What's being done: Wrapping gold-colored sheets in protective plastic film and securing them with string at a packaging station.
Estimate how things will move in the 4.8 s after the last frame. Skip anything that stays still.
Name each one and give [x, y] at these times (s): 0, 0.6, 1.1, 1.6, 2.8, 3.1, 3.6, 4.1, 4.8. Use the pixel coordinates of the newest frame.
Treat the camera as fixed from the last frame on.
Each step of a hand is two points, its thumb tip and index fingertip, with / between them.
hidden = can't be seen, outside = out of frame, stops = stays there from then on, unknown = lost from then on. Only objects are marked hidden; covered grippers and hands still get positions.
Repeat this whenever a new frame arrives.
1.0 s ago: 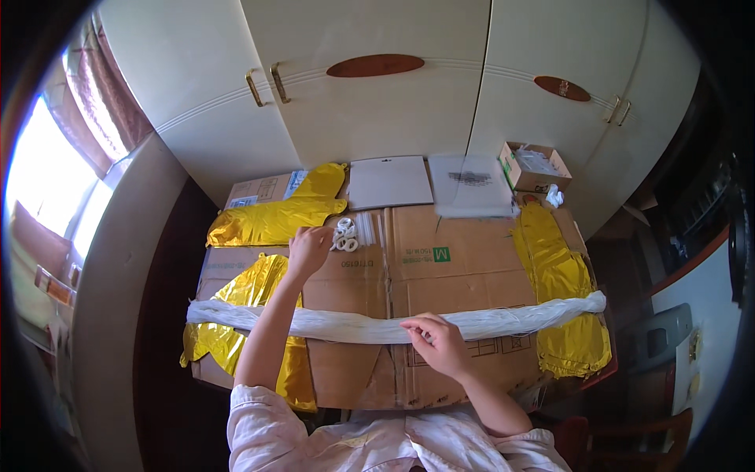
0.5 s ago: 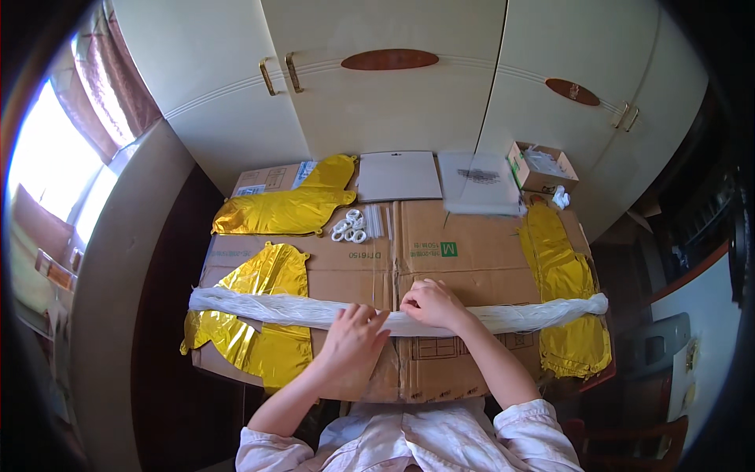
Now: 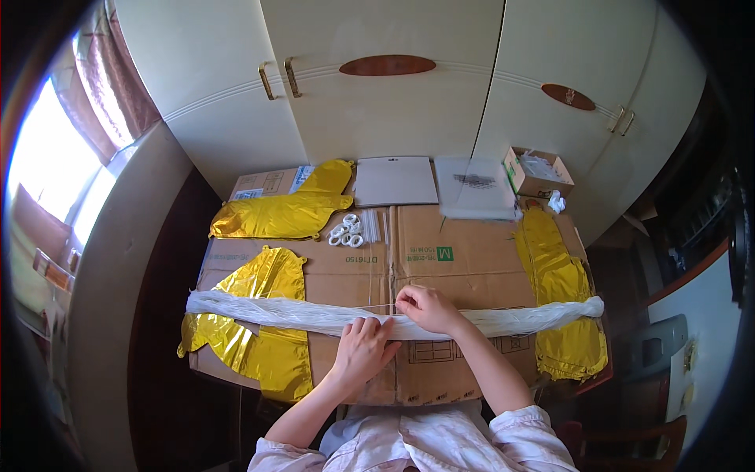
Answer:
single white string: [380, 306] [415, 316] [446, 342] [389, 332] [408, 377] [398, 379] [385, 384] [376, 364] [393, 363]
left hand: [396, 344]/[390, 321] [405, 326]/[403, 324] [459, 370]/[462, 366] [273, 337]/[280, 346] [388, 385]/[394, 381] [385, 373]/[386, 368] [367, 398]/[373, 395] [367, 375]/[369, 371] [387, 386]/[395, 378]
right hand: [399, 305]/[401, 303] [428, 327]/[425, 313] [435, 357]/[430, 349] [494, 322]/[506, 319] [415, 370]/[410, 368] [404, 388]/[403, 383] [404, 379]/[406, 372] [389, 393]/[391, 389] [403, 397]/[405, 395]

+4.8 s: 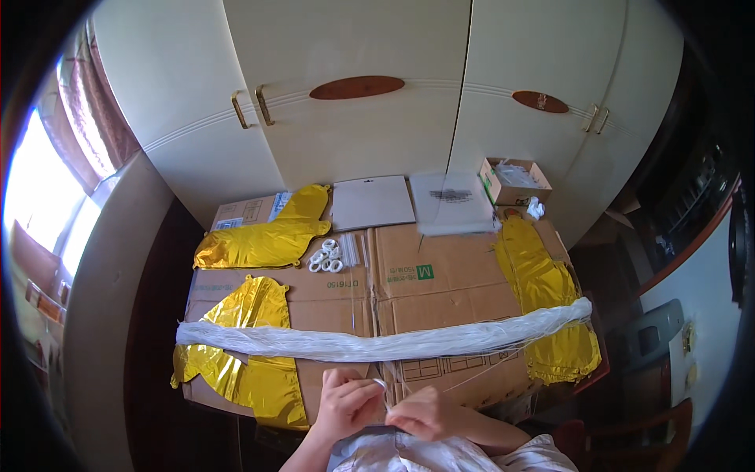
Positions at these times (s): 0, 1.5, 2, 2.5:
single white string: [380, 385] [374, 384] [384, 413] [376, 377]
left hand: [376, 407]/[383, 399] [377, 403]/[383, 397] [380, 416]/[388, 410] [369, 393]/[380, 381]
right hand: [393, 417]/[394, 415] [392, 412]/[392, 409] [395, 398]/[395, 396] [389, 394]/[389, 391]

